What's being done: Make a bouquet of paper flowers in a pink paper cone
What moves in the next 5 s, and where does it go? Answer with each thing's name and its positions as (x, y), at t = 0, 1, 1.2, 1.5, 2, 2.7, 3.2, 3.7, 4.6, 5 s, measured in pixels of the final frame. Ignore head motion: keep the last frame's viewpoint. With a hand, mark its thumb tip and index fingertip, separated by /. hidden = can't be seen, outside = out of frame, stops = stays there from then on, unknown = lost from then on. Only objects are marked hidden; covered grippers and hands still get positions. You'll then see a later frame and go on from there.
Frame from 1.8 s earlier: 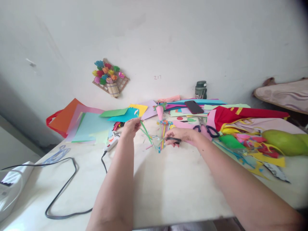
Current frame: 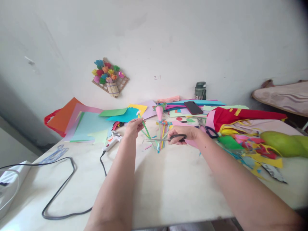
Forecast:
black-handled scissors: (170, 139) (169, 135) (169, 135) (170, 135) (171, 134) (175, 128) (171, 127) (177, 118) (184, 123) (185, 127)
red paper flower with dark green stem: (147, 131) (143, 128) (144, 126) (143, 122) (145, 121) (160, 123) (157, 125) (149, 125) (147, 125) hidden
left hand: (144, 118)/(142, 120) (143, 134)/(140, 132) (142, 132)/(140, 130) (146, 123)/(141, 121) (148, 122)/(145, 122) (158, 126)/(159, 122) (163, 125)/(163, 126) (151, 121)/(152, 121) (151, 124)/(150, 129) (145, 122)/(147, 125)
right hand: (169, 145)/(170, 144) (168, 140)/(173, 141) (168, 140)/(173, 141) (167, 141)/(172, 141) (169, 139)/(173, 140) (174, 128)/(172, 133) (168, 131)/(172, 134) (172, 119)/(176, 122) (185, 128)/(187, 127) (169, 117)/(173, 121)

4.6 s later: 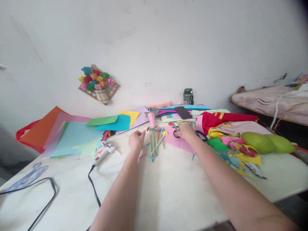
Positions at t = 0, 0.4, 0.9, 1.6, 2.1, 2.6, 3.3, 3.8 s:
pink paper cone with flowers: (152, 118) (152, 118) (151, 118) (148, 106) (132, 129) (129, 140) (125, 144) (127, 144)
red paper flower with dark green stem: (140, 132) hidden hidden hidden hidden hidden hidden (151, 132)
left hand: (144, 131)/(143, 137) (138, 130)/(140, 133) (138, 131)/(141, 136) (138, 124)/(138, 125) (137, 135)/(134, 128) (136, 135)/(135, 136) (133, 136)/(130, 137) (136, 137)/(133, 142)
right hand: (177, 133)/(179, 132) (162, 124)/(165, 127) (148, 120)/(152, 120) (146, 109)/(148, 109) (131, 134)/(132, 131) (138, 145)/(132, 138) (153, 137)/(155, 138) (156, 129)/(156, 132)

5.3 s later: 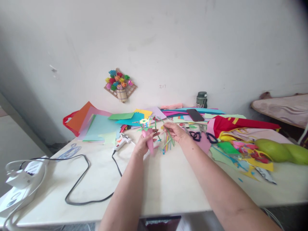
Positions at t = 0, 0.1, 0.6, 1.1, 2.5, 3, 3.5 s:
lilac paper flower with green stem: (163, 121) (166, 119) (173, 112) (169, 103) (154, 115) stops
right hand: (164, 124)/(165, 126) (167, 121)/(168, 124) (170, 112)/(171, 115) (164, 104)/(164, 108) (152, 120)/(155, 121) stops

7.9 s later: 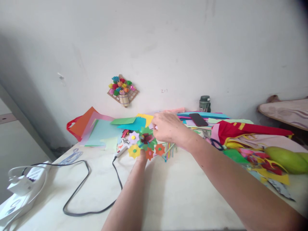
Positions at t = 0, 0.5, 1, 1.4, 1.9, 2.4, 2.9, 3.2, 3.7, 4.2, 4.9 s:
pink paper cone with flowers: hidden (145, 141) (145, 134) (147, 142) (150, 146) stops
lilac paper flower with green stem: hidden hidden (154, 127) (148, 124) (152, 126) (156, 125) (155, 125) (155, 125) hidden hidden hidden
right hand: (157, 131)/(154, 130) (153, 134)/(151, 133) (149, 116)/(153, 123) (161, 124)/(157, 121) (155, 131)/(150, 130) (153, 131)/(154, 129) (149, 132)/(153, 130) (150, 131)/(150, 129) (152, 131)/(152, 133) (154, 131)/(154, 132) (154, 131)/(156, 133)

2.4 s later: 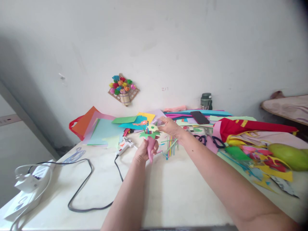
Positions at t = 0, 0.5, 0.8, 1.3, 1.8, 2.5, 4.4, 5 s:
left hand: (144, 139)/(159, 139) (142, 138)/(157, 138) (142, 138)/(156, 138) (142, 137)/(157, 137) (146, 138)/(157, 138) (152, 140)/(155, 143) unknown
right hand: (154, 129)/(155, 127) (150, 130)/(154, 128) (151, 129)/(151, 127) (153, 130)/(153, 131) (155, 129)/(155, 130) (155, 129)/(157, 131) (167, 131)/(164, 131) (177, 135)/(174, 134)

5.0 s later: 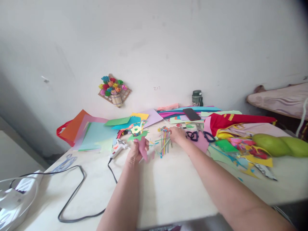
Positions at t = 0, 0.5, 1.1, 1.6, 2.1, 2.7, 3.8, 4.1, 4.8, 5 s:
pink paper cone with flowers: (142, 145) (142, 145) (143, 144) (145, 146) (146, 146) (147, 147) (149, 147) stops
red paper flower with light green stem: hidden hidden (160, 125) (155, 127) (154, 127) (156, 132) (157, 137) (158, 134) stops
left hand: (134, 141)/(146, 141) (140, 139)/(143, 137) (142, 137)/(144, 135) (145, 138)/(148, 136) (147, 139)/(150, 138) (149, 140)/(151, 139) (150, 139)/(153, 138) (150, 140)/(152, 139) stops
right hand: (170, 134)/(167, 133) (168, 137)/(165, 138) (163, 130)/(156, 123) (154, 131)/(149, 129) (153, 129)/(154, 124) (154, 129)/(155, 130) (154, 130)/(156, 131) (156, 128)/(156, 129) (159, 126)/(160, 127) (158, 126)/(159, 127)

